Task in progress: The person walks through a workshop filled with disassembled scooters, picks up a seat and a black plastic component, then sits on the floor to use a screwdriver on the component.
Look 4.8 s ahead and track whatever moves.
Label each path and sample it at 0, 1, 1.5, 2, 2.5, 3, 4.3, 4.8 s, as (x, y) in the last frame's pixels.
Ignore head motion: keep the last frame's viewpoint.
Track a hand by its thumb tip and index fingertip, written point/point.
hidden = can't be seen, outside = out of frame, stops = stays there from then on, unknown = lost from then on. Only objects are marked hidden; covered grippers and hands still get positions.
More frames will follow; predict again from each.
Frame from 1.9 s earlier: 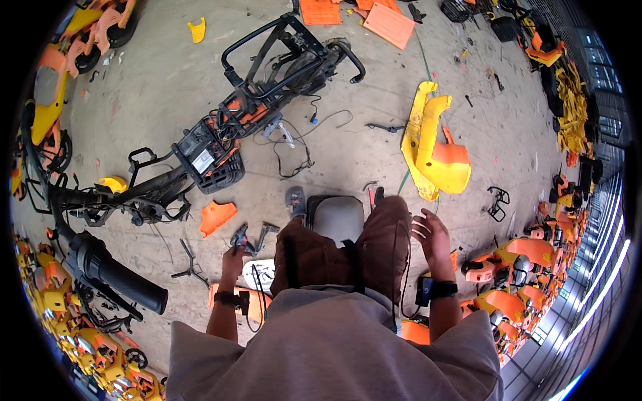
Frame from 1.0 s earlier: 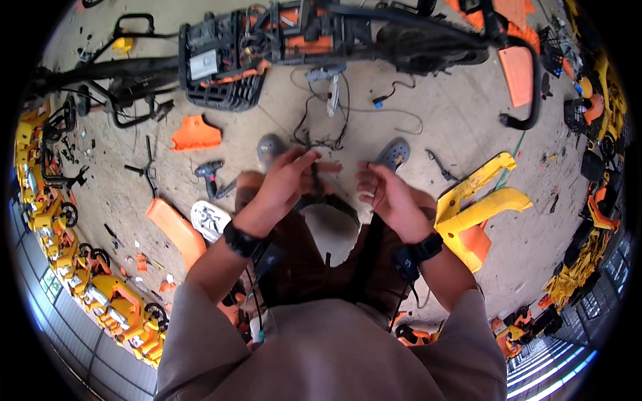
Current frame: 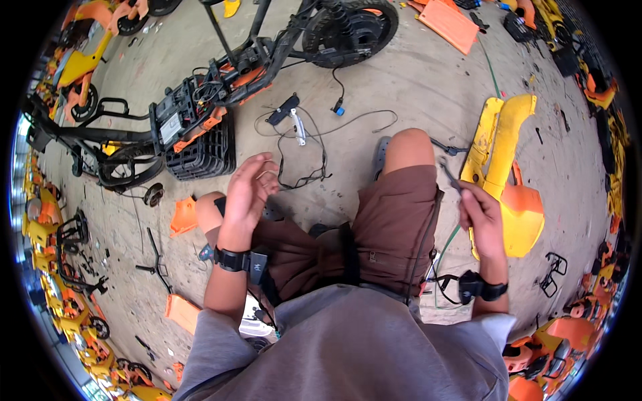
small dark metal wrench: (452, 179) hidden hidden hidden hidden hidden (411, 177) (411, 177)
black oval plastic component: (259, 317) (259, 317) (259, 317) (259, 317) (251, 320) (163, 322) (213, 124) (210, 126)
left hand: (263, 159)/(273, 157) (113, 233)/(120, 227) (215, 315)/(217, 317) (277, 320)/(271, 322) (266, 325)/(269, 324) (184, 328)/(178, 315) (213, 144)/(214, 129) (214, 142)/(214, 127)
right hand: (461, 196)/(451, 188) (415, 273)/(414, 275) (406, 215)/(408, 212) (408, 205)/(410, 197) (400, 200)/(403, 189) (378, 171)/(379, 160) (431, 216)/(434, 210) (404, 252)/(404, 253)

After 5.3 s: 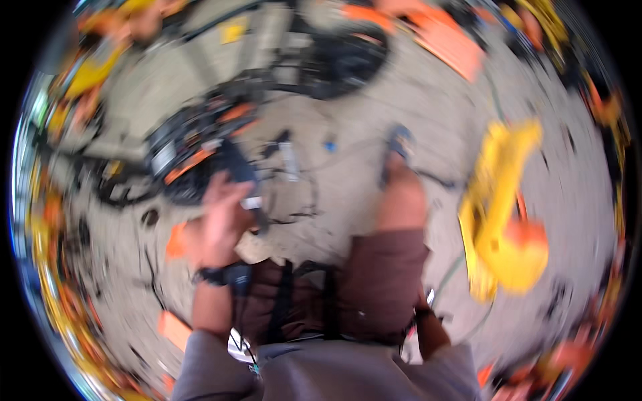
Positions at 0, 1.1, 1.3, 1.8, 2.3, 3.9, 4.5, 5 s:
black oval plastic component: (237, 172) (342, 160) (327, 171) (299, 190) (299, 192) (269, 207) (98, 340) outside
left hand: (250, 188)/(237, 173) (345, 183)/(340, 159) (329, 192)/(323, 173) (319, 209)/(305, 183) (316, 215)/(302, 185) (283, 225)/(280, 217) (114, 334)/(128, 323) outside
right hand: (404, 284)/(404, 281) (355, 191)/(352, 177) (348, 205)/(347, 183) (334, 219)/(330, 196) (327, 225)/(321, 203) (298, 247)/(295, 232) (266, 155)/(260, 159) (189, 121)/(199, 125)

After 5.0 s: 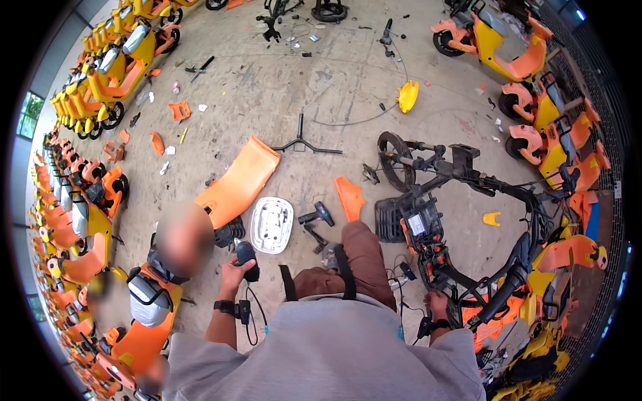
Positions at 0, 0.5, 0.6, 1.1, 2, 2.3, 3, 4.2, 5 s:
black oval plastic component: (247, 260) (220, 165) (221, 159) (211, 78) (275, 13) outside outside outside outside
screwdriver with black and red handle: hidden hidden hidden (405, 15) (405, 15) (405, 15) (405, 15) (405, 15) outside
left hand: (253, 263)/(249, 258) (216, 180)/(209, 175) (226, 157)/(221, 158) (216, 77)/(214, 80) (277, 13)/(275, 16) outside/(295, 2) outside outside outside
right hand: (430, 293)/(428, 291) (375, 269)/(376, 270) (375, 247)/(375, 248) (380, 120)/(378, 122) (376, 47)/(375, 50) (389, 40)/(387, 43) (416, 15)/(415, 18) (404, 17)/(405, 19) outside

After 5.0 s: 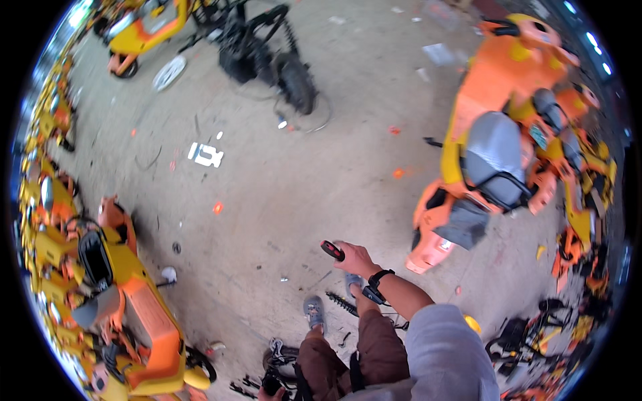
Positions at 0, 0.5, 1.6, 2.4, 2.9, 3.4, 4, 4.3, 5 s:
black oval plastic component: (272, 385) hidden (473, 357) (488, 363) (502, 382) (497, 376) (506, 375) (501, 380) (530, 373)
screwdriver with black and red handle: (334, 252) (437, 370) outside outside outside outside outside outside (536, 377)
left hand: (282, 388)/(276, 381) (255, 322)/(252, 317) (471, 360)/(472, 355) (486, 367)/(486, 361) (500, 385)/(501, 381) (496, 379)/(497, 374) (506, 378)/(505, 375) (500, 382)/(499, 381) (529, 375)/(530, 373)
right hand: (337, 263)/(340, 253) (429, 373)/(435, 375) outside outside outside outside outside outside (537, 377)/(535, 378)

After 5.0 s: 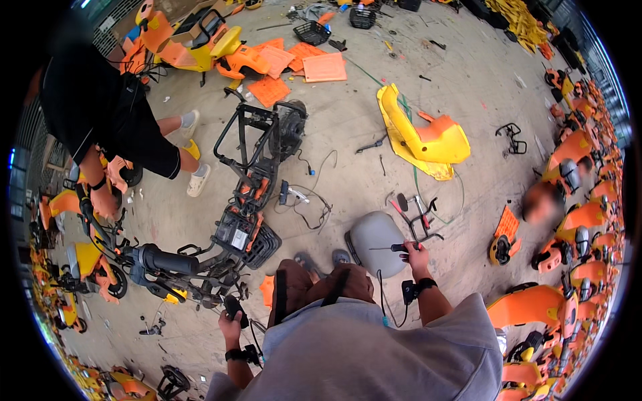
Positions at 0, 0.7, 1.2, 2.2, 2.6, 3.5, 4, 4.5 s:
black oval plastic component: (235, 310) (255, 263) (273, 218) (320, 228) (321, 221) (319, 224) (314, 226) (308, 229)
screwdriver with black and red handle: (400, 248) (317, 156) (312, 200) (336, 180) (332, 183) (330, 180) (331, 184) (326, 192)
left hand: (240, 312)/(235, 310) (252, 261)/(251, 258) (274, 214)/(270, 216) (311, 236)/(317, 222) (312, 225)/(317, 215) (309, 229)/(316, 216) (303, 232)/(311, 218) (298, 235)/(304, 222)
right hand: (407, 241)/(407, 245) (318, 153)/(321, 149) (311, 204)/(310, 200) (344, 171)/(339, 168) (332, 170)/(324, 169) (338, 166)/(330, 166) (335, 168)/(328, 170) (322, 184)/(326, 184)

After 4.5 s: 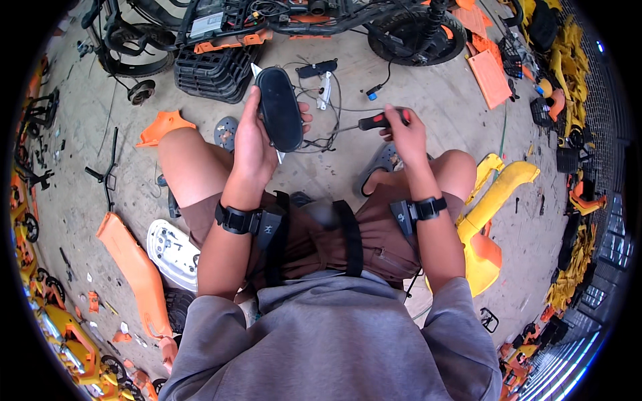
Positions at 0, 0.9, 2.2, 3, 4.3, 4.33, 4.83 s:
black oval plastic component: (280, 109) (274, 118) (259, 120) (259, 110) (251, 112) stops
screwdriver with black and red handle: (374, 121) (359, 162) (345, 134) (372, 127) (359, 144) (359, 144) (356, 148)
left hand: (254, 89)/(293, 91) (254, 97)/(287, 101) (235, 105)/(267, 104) (237, 106)/(269, 92) (231, 105)/(259, 97) stops
right hand: (389, 105)/(387, 114) (357, 162)/(366, 165) (360, 141)/(361, 127) (390, 147)/(397, 129) (379, 167)/(383, 158) (379, 167)/(382, 158) (378, 170)/(379, 164)

